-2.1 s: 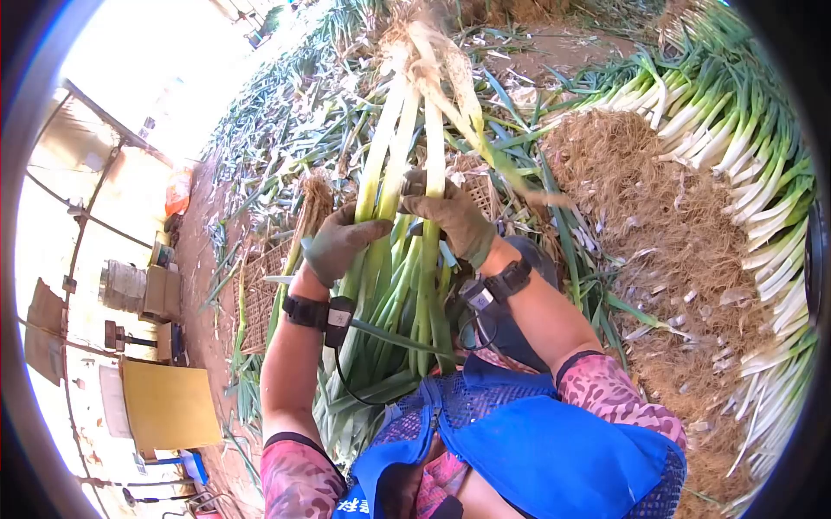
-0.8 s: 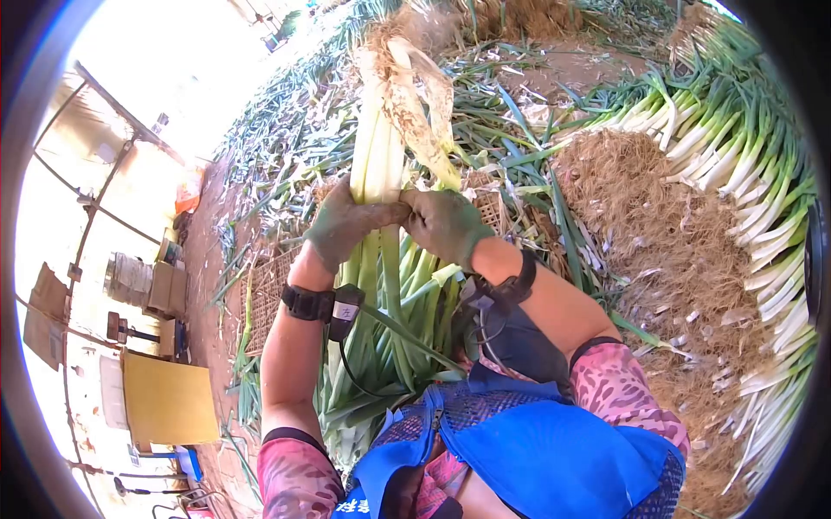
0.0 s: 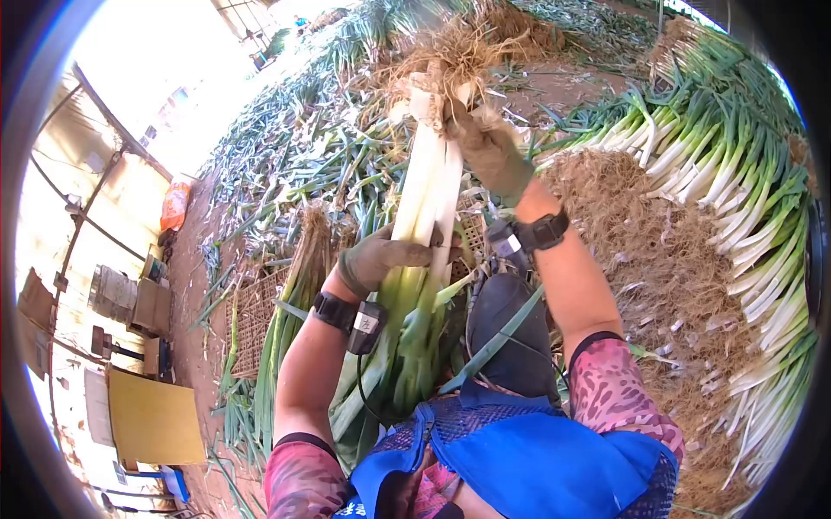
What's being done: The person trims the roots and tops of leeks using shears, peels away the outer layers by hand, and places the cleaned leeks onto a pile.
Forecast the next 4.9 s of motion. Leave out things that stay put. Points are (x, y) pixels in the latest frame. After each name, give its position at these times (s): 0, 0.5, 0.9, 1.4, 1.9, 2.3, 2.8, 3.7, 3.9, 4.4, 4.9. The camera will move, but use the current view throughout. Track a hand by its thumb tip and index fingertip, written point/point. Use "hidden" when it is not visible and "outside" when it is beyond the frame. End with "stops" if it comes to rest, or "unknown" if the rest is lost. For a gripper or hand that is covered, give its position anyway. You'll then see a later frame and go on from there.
bunch of leeks: (418, 240) (413, 257) (427, 259) (403, 259) (404, 254) (277, 245) (89, 182) (526, 157) (684, 63) (751, 202) (743, 181)
leek outer skin strips: hidden (570, 103) (490, 183) (554, 127) (514, 144) (634, 239) (461, 114) hidden hidden hidden hidden
left hand: (424, 256)/(439, 238) (431, 271)/(436, 258) (442, 271)/(438, 259) (412, 277)/(421, 271) (415, 278)/(420, 252) (275, 239)/(278, 220) (62, 142)/(57, 143) (466, 186)/(470, 152) (433, 148)/(433, 115) (399, 290)/(394, 279) (390, 321)/(377, 312)
right hand: (463, 135)/(447, 100) (568, 59)/(562, 45) (468, 157)/(480, 150) (538, 106)/(533, 94) (512, 120)/(507, 117) (676, 214)/(678, 189) (478, 81)/(470, 43) (563, 128)/(567, 125) (730, 106)/(735, 99) (729, 217)/(741, 229) (722, 191)/(738, 207)

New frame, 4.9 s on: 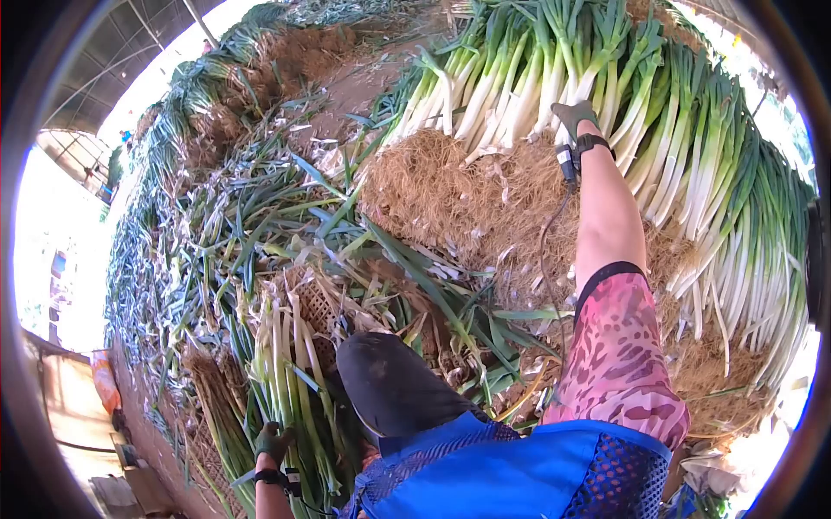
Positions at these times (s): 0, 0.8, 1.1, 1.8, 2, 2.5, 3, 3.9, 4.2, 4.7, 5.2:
bunch of leeks: (275, 387) (288, 388) (269, 422) (301, 421) (281, 423) (220, 464) (270, 407) (236, 424) (238, 426) (239, 441) (254, 451)
leek outer skin with green leaf: hidden hidden hidden hidden hidden hidden hidden hidden hidden (228, 334) (259, 432)
left hand: (289, 432)/(277, 428) (300, 416)/(286, 414) (272, 439)/(275, 433) (299, 440)/(288, 435) (279, 439)/(279, 434) (227, 467)/(229, 462) (264, 432)/(262, 414) (227, 437)/(237, 430) (233, 439)/(244, 428) (243, 473)/(250, 449) (255, 488)/(269, 459)
right hand: (555, 104)/(584, 108) (471, 209)/(475, 208) (334, 388)/(315, 384) (310, 404)/(310, 405) (309, 393)/(311, 392) (294, 389)/(298, 389) (264, 415)/(261, 410) (250, 422)/(256, 412) (253, 456)/(255, 440) (239, 332)/(234, 325) (249, 423)/(237, 422)

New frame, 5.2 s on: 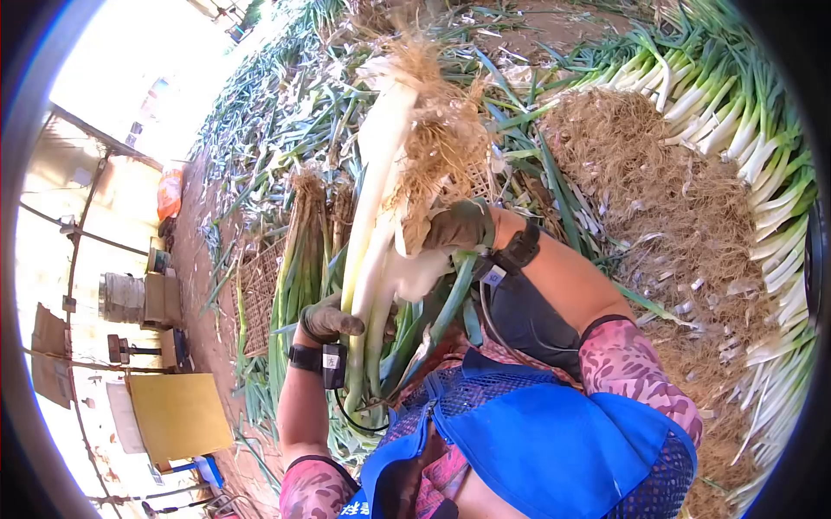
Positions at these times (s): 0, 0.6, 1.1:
bunch of leeks: (364, 285) (382, 290) (401, 293)
leek outer skin with green leaf: (418, 259) (520, 124) (522, 113)
left hand: (361, 326)/(389, 300) (391, 317)/(397, 303) (415, 312)/(392, 281)
right hand: (415, 244)/(393, 238) (519, 95)/(501, 76) (529, 89)/(524, 81)

